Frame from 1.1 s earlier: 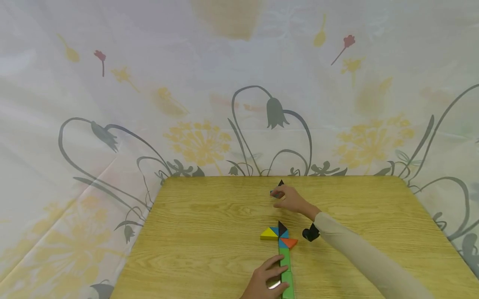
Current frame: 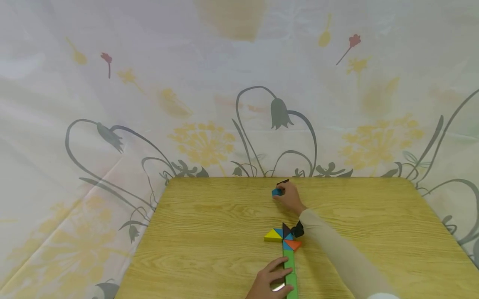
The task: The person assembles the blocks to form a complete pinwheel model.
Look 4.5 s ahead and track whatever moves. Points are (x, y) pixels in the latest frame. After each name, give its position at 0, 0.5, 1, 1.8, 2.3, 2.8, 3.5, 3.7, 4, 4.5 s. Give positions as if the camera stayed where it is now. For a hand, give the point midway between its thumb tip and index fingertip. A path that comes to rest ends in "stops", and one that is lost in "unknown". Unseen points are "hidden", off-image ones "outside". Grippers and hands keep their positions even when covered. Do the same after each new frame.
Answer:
blue triangular block: (277, 193) (277, 194) (280, 201) (288, 198) (288, 202) (295, 199) (300, 200) (300, 201) (298, 204) (292, 209)
right hand: (276, 192) (278, 192) (280, 200) (286, 199) (286, 204) (294, 199) (298, 200) (298, 201) (297, 203) (293, 210)

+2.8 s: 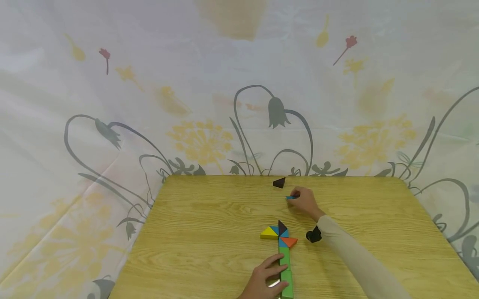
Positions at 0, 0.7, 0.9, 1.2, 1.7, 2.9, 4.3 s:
blue triangular block: (291, 198) (296, 199) (296, 199) (294, 202) (288, 207) (274, 231) (268, 248)
right hand: (290, 197) (294, 199) (294, 199) (293, 201) (289, 207) (275, 230) (268, 246)

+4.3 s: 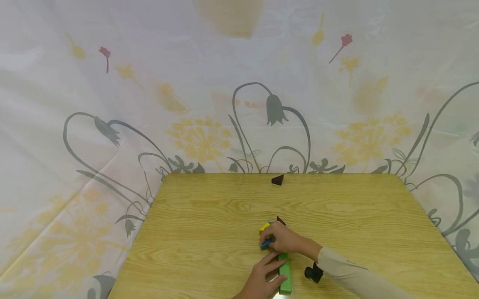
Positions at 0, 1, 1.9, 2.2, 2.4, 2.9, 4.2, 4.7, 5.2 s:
right hand: (267, 242) (266, 230) (268, 226) (269, 226) (268, 223) (274, 202) (279, 182) (279, 183) (280, 186)

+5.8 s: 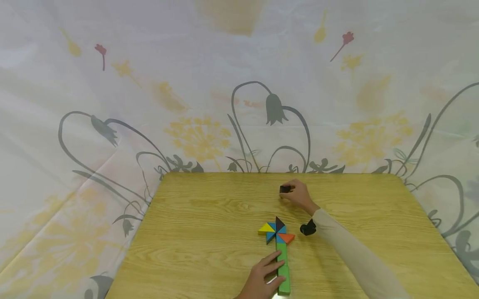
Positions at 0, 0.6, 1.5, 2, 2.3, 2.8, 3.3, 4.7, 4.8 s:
dark brown triangular block: (285, 189) (287, 193) (284, 204) (281, 212) (279, 215) (277, 222) (275, 231) (269, 248) (269, 248)
right hand: (282, 189) (285, 193) (285, 204) (282, 211) (281, 215) (279, 222) (276, 229) (269, 247) (269, 248)

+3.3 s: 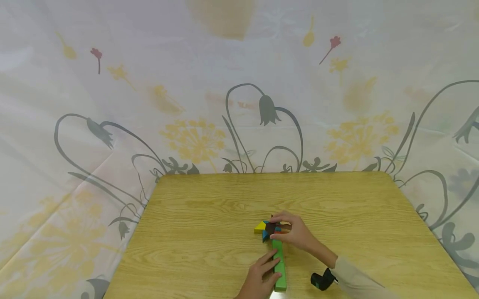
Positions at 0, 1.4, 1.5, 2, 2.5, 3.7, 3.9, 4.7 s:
dark brown triangular block: (270, 228) (265, 245) (265, 245) (263, 249) (262, 251) (266, 244) stops
left hand: (283, 264) (280, 264) (279, 264) (278, 275) (280, 275) (286, 270) stops
right hand: (272, 227) (265, 245) (265, 245) (263, 251) (262, 253) (265, 230) stops

